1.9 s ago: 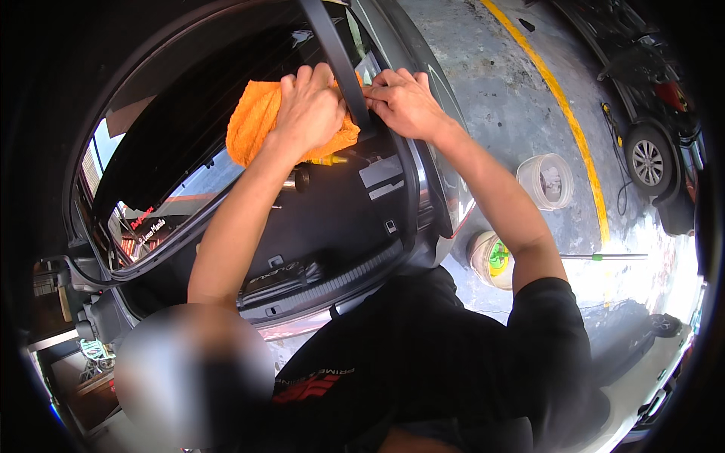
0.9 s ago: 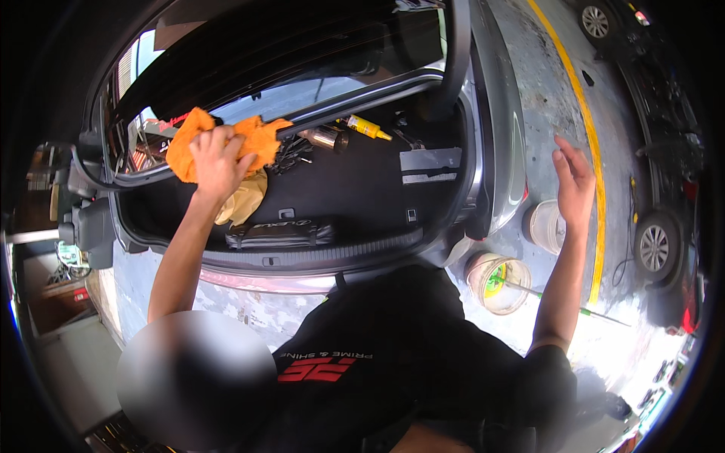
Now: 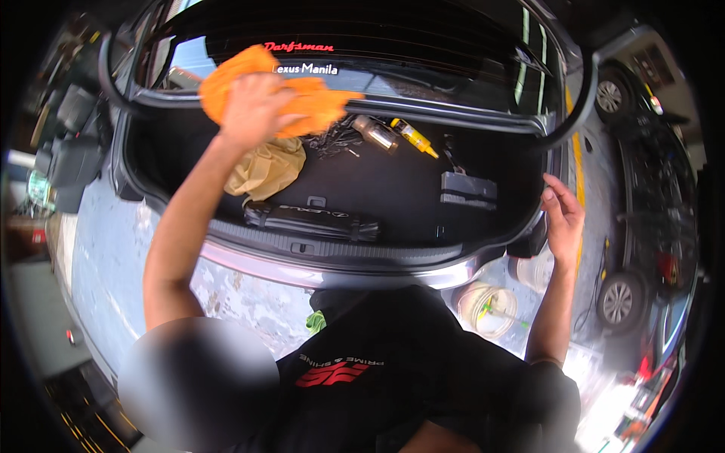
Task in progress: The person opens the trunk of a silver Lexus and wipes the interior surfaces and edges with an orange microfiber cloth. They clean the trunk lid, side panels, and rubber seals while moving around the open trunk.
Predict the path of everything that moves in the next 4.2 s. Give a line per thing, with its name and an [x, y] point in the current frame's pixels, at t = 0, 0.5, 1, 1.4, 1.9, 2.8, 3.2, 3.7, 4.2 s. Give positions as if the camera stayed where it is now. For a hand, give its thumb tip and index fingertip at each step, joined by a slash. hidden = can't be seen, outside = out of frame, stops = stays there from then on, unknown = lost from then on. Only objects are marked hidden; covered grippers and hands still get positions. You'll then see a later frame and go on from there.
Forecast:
orange microfiber cloth: [270, 96] [214, 96] [368, 92] [323, 88] [169, 92] [138, 90] [158, 90] [152, 86] [146, 92]
left hand: [296, 117]/[293, 95] [241, 110]/[237, 91] [412, 120]/[412, 109] [371, 122]/[369, 104] [187, 111]/[186, 93] [142, 110]/[139, 97] [140, 83]/[153, 66] [141, 90]/[145, 84] [138, 103]/[146, 83]
right hand: [541, 192]/[541, 177] [473, 298]/[477, 287] [399, 222]/[398, 207] [348, 209]/[345, 194] [291, 215]/[297, 203] [156, 112]/[160, 86] [172, 105]/[174, 92] [159, 103]/[166, 89] [137, 120]/[158, 85]

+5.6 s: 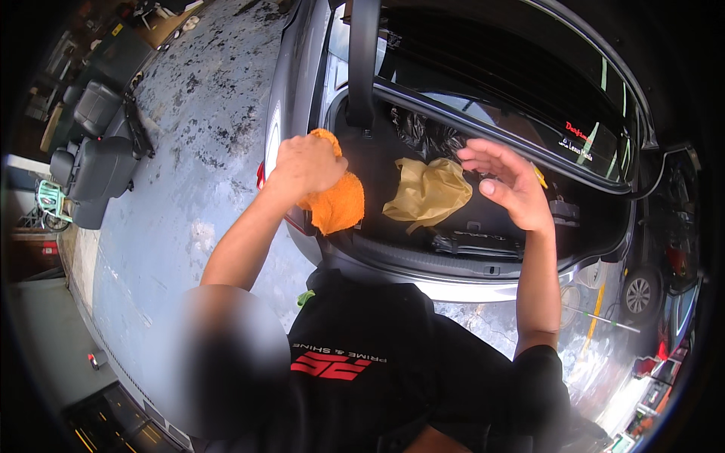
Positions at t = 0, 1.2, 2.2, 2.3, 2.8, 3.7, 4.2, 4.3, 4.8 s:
orange microfiber cloth: [333, 195] [406, 365] [341, 369] [341, 366] [325, 105] [349, 100] [348, 206] [392, 253] [353, 253]
left hand: [335, 160]/[318, 164] [350, 324]/[368, 314] [292, 323]/[303, 309] [291, 317]/[302, 304] [265, 224]/[281, 216] [230, 216]/[254, 212] [277, 208]/[321, 155] [311, 258]/[352, 214] [357, 240]/[381, 237]
right hand: [479, 185]/[470, 145] [402, 388]/[410, 397] [341, 379]/[341, 374] [347, 373]/[348, 366] [315, 103]/[338, 102] [316, 96]/[335, 91] [397, 209]/[396, 179] [438, 249]/[436, 205] [375, 286]/[377, 219]

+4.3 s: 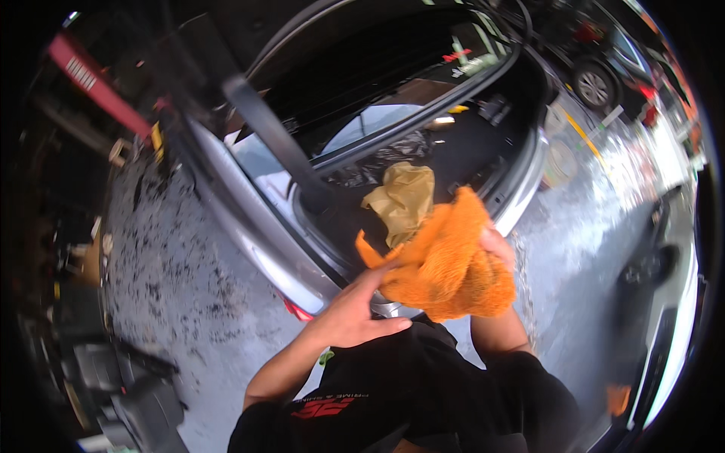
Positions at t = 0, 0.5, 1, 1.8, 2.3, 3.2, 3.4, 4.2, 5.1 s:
orange microfiber cloth: [447, 263] [425, 290] [367, 238] [309, 20] [323, 14] [255, 122] [337, 56] [219, 144] [234, 129]
left hand: [400, 323]/[392, 269] [424, 279]/[430, 261] [361, 278]/[349, 232] [226, 329]/[242, 318] [243, 336]/[243, 323] [260, 314]/[257, 296] [255, 326]/[249, 304] [238, 363]/[237, 345] [232, 361]/[229, 334]
right hand: [474, 229]/[441, 206] [459, 293]/[411, 255] [379, 259]/[361, 221] [314, 14]/[326, 10] [334, 1]/[339, 5] [250, 106]/[247, 105] [349, 38]/[341, 32] [224, 117]/[239, 108] [241, 107]/[240, 103]

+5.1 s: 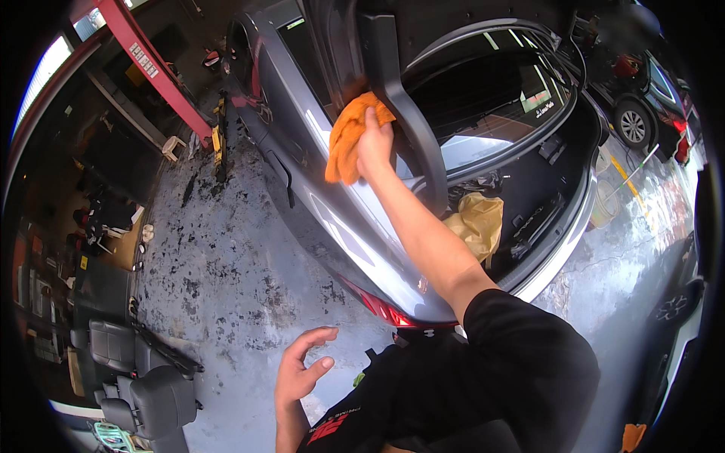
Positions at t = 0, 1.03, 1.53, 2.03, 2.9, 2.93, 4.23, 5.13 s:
orange microfiber cloth: [353, 134] [346, 151] [352, 134] [340, 140] [312, 44] [313, 49] [263, 242] outside
left hand: [331, 361]/[327, 333] [331, 370]/[321, 338] [339, 363]/[329, 333] [341, 362]/[331, 333] [341, 363]/[330, 336] [340, 362]/[330, 335] [262, 350]/[238, 319] [185, 439]/[197, 443]
right hand: [367, 113]/[360, 110] [359, 118]/[357, 117] [365, 114]/[365, 111] [345, 127]/[352, 123] [292, 73]/[300, 44] [295, 76]/[302, 48] [272, 250]/[261, 236] [381, 333]/[367, 317]

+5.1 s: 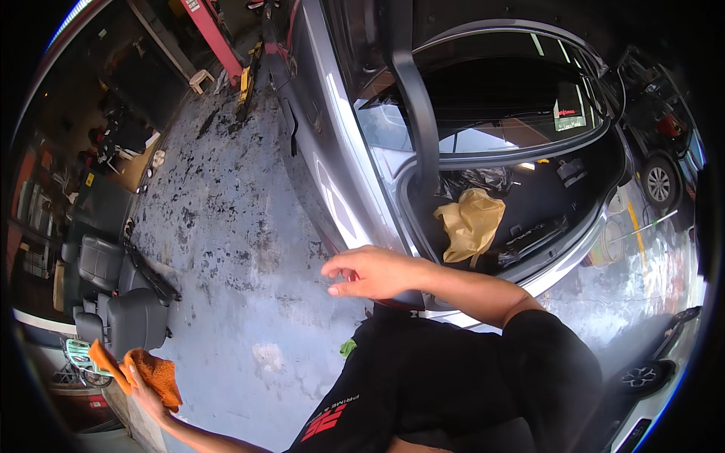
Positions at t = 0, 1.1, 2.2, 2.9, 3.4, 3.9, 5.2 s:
orange microfiber cloth: [145, 376] [368, 229] outside outside outside hidden hidden
left hand: [141, 358]/[151, 364] [321, 231]/[309, 179] outside outside outside unknown
right hand: [334, 292]/[328, 274] [393, 211]/[377, 204] [471, 221]/[460, 218] [461, 234]/[454, 228] [459, 249]/[451, 243] [435, 257]/[427, 245] unknown

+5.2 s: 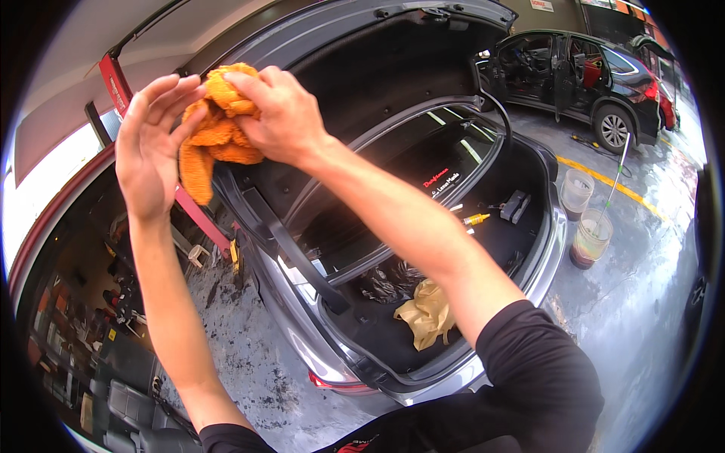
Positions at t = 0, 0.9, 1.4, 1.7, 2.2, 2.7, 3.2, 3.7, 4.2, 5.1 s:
orange microfiber cloth: [221, 125] [362, 21] [306, 36] [379, 19] [303, 42] [284, 75] [363, 165] [415, 137] [417, 82] [400, 79]
left hand: [132, 109]/[170, 83] [163, 80]/[159, 84] [166, 91]/[162, 88] [178, 100]/[167, 90] [190, 97]/[179, 82] [185, 97]/[165, 76] [325, 138]/[317, 130] [398, 152]/[391, 140] [412, 119]/[408, 110] [392, 118]/[386, 114]
right hand: [248, 116]/[247, 76] [364, 3]/outside [326, 6]/[328, 1] outside [330, 8]/[331, 4] [281, 61]/[276, 52] [351, 113]/[344, 114] [394, 62]/[387, 64] [360, 3]/outside [360, 1]/outside

